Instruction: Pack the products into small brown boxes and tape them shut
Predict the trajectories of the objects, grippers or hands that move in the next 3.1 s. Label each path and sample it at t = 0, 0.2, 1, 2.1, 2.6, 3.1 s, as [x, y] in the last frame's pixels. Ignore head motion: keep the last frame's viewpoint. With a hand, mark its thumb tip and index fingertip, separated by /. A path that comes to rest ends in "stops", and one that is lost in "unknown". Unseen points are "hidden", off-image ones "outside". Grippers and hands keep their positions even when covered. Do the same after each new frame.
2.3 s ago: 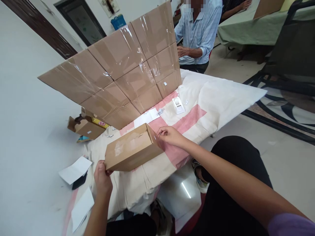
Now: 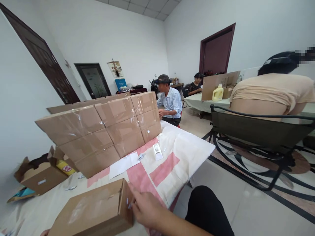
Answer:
right hand: [133, 208]/[130, 182] [132, 208]/[130, 182] [134, 199]/[130, 179] [129, 205]/[125, 182] stops

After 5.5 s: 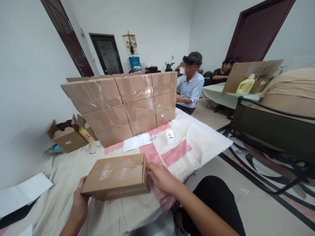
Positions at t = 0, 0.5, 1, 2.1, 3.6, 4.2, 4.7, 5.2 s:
right hand: [150, 172]/[147, 174] [150, 174]/[147, 175] [152, 183]/[146, 178] [151, 172]/[149, 174] [153, 168]/[149, 168] [154, 169]/[150, 171] [153, 168]/[150, 167] [154, 168]/[151, 169]

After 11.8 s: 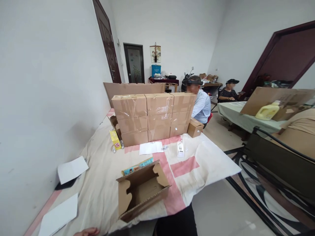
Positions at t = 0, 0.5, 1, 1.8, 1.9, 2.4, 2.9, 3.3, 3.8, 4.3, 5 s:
small brown box with notched flaps: [142, 191] [142, 191] [142, 191] [144, 191] [146, 191] [139, 199] [142, 199] [143, 195] [143, 189] [143, 191] [141, 178]
blue snack packet: [138, 167] [138, 167] [138, 167] [143, 142] [153, 135] [129, 192] [138, 202] [145, 197] [145, 197] hidden hidden

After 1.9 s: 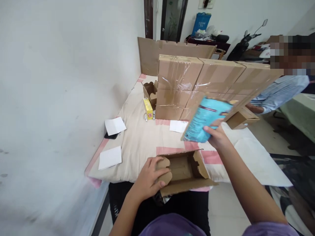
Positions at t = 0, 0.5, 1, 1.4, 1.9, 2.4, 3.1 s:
small brown box with notched flaps: [183, 171] [176, 175] [179, 176] [179, 173] [180, 167] [178, 168] [175, 155]
blue snack packet: [206, 120] [167, 165] [171, 174] [178, 173] [178, 173] hidden hidden
left hand: [167, 183]/[170, 170] [152, 172]/[149, 171] [156, 173]/[153, 174] [157, 173]/[154, 173] [158, 182]/[155, 162] [158, 169]/[159, 155] [171, 167]/[171, 154]
right hand: [201, 127]/[198, 125] [176, 171]/[170, 163] [183, 177]/[180, 170] [190, 170]/[185, 164] [223, 187]/[218, 163] [202, 166]/[198, 161] [200, 150]/[192, 150]

